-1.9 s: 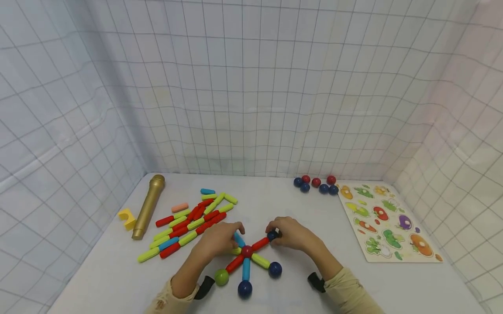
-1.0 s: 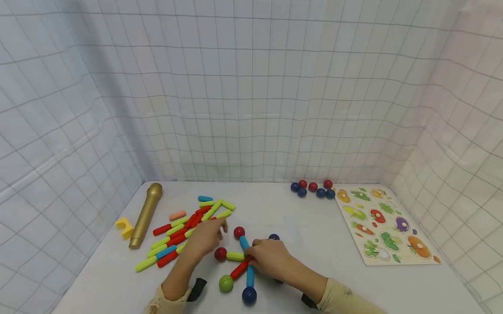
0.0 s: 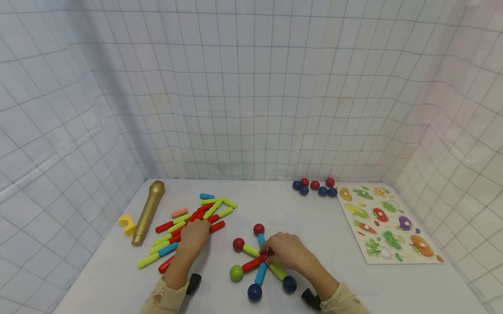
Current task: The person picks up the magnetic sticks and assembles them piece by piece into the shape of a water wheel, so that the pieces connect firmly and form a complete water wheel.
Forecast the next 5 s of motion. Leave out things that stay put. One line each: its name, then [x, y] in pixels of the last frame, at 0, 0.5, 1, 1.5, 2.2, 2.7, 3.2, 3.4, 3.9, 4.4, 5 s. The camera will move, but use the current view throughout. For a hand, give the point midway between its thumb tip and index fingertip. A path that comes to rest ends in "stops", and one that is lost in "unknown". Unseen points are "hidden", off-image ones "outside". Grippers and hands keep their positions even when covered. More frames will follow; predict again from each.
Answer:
red magnetic stick: [217, 227] [217, 231] [235, 230] [239, 236] [241, 246] [252, 237] [263, 233] [263, 233] [264, 234] [266, 236] [271, 234]
red magnetic stick: [206, 232] [206, 232] [206, 232] [206, 232] [215, 234] [221, 236] [238, 238] [240, 241] [242, 244] [245, 243] [248, 240]
lime green magnetic stick: [191, 240] [191, 240] [191, 240] [191, 240] [191, 240] [191, 240] [191, 240] [191, 240] [191, 240] [191, 240] [201, 233]
left hand: [201, 233] [201, 222] [230, 225] [236, 238] [228, 233] [213, 240] [231, 236] [233, 238] [236, 244] [238, 242] [187, 238]

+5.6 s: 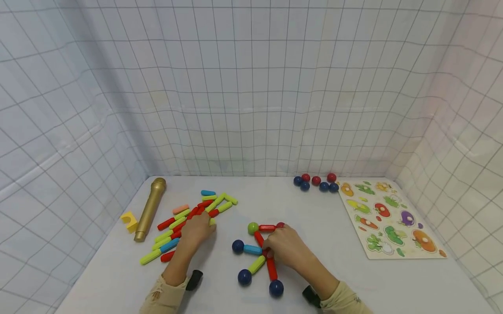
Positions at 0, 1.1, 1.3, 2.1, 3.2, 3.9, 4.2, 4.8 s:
magnetic stick-and-ball wheel: [268, 253] [267, 254] [267, 253] [267, 253] [267, 251] [266, 251] [265, 247] [266, 242]
lime green magnetic stick: [212, 222] [245, 239] [247, 238] [247, 239] [255, 231] [255, 230] [259, 225] [267, 220]
red magnetic stick: [167, 256] [167, 256] [167, 256] [182, 254] [238, 246] [241, 254] [242, 243] [246, 231]
left hand: [204, 224] [240, 237] [242, 238] [176, 253] [230, 232] [234, 236] [232, 228] [163, 248]
right hand: [258, 252] [258, 252] [257, 253] [260, 253] [260, 253] [257, 253] [256, 249] [257, 242]

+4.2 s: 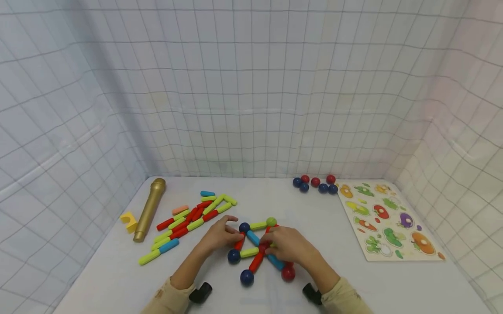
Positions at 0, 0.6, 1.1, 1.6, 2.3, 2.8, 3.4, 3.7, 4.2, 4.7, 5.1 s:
magnetic stick-and-ball wheel: [264, 249] [264, 244] [264, 244] [264, 244] [264, 245] [264, 244] [263, 245] [262, 246] [264, 247] [267, 239] [267, 238]
red magnetic stick: hidden [286, 262] [284, 266] [284, 266] [284, 266] [284, 266] [273, 274] [273, 274] [269, 276] [257, 266] [256, 264]
lime green magnetic stick: [258, 226] [266, 221] [268, 222] [269, 223] [269, 222] [269, 222] [274, 225] [275, 224] hidden hidden hidden
red magnetic stick: [239, 242] [244, 231] [246, 229] [246, 229] [246, 229] [246, 228] [255, 224] [255, 224] [260, 223] [277, 220] [277, 219]
light blue magnetic stick: [169, 246] [170, 246] [184, 237] [205, 221] [233, 248] [240, 255] [237, 244] [238, 241] [241, 237] [253, 221] [254, 221]
lime green magnetic stick: [149, 257] [149, 257] [149, 257] [149, 257] [149, 257] [149, 257] [180, 248] [194, 244] [216, 237] [235, 227] [241, 240]
left hand: [231, 229] [162, 248] [180, 241] [200, 224] [225, 243] [231, 250] [230, 239] [225, 233] [207, 239] [228, 228] [233, 238]
right hand: [254, 250] [255, 243] [255, 244] [255, 245] [255, 245] [255, 245] [256, 245] [256, 244] [257, 244] [262, 239] [262, 238]

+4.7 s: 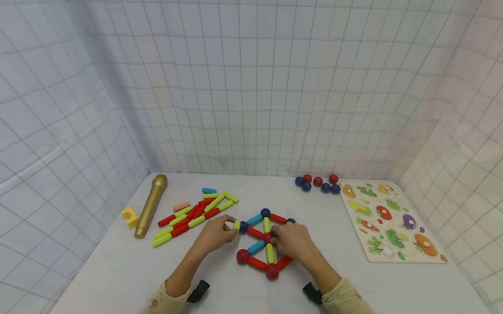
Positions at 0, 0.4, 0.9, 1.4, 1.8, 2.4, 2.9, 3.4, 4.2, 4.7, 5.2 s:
lime green magnetic stick: [237, 226] [242, 238] [242, 239] [241, 239] [237, 236] [237, 238] [237, 239] [237, 239] [237, 238] hidden hidden
red magnetic stick: [212, 212] [212, 212] [212, 212] [212, 212] [212, 212] [212, 212] hidden hidden [232, 206] [267, 230] [264, 227]
left hand: [229, 227] [234, 236] [235, 238] [233, 242] [230, 234] [229, 225] [212, 213] [209, 206] [229, 207] [264, 232] [261, 228]
right hand: [263, 238] [263, 237] [263, 237] [261, 238] [272, 234] [274, 230] [274, 232] [274, 232] [274, 232] [274, 230] [277, 215]

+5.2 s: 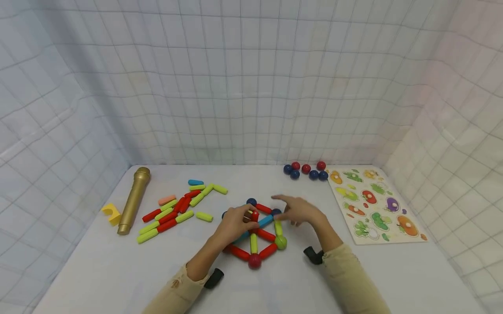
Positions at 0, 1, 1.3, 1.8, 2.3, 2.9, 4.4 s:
lime green magnetic stick: [204, 216] [204, 216] [205, 217] [206, 217] [225, 202] [244, 202] [243, 201]
lime green magnetic stick: [185, 216] [185, 216] [185, 216] [185, 216] [185, 216] [185, 216] [226, 203]
dark blue magnetic ball: [295, 174] [263, 201] [255, 209] stops
left hand: [251, 220] [250, 225] [230, 214] [196, 220] [218, 204] [234, 200] [219, 206]
right hand: [267, 205] [253, 199] [243, 211] [242, 213] [244, 211] [245, 213] [244, 215]

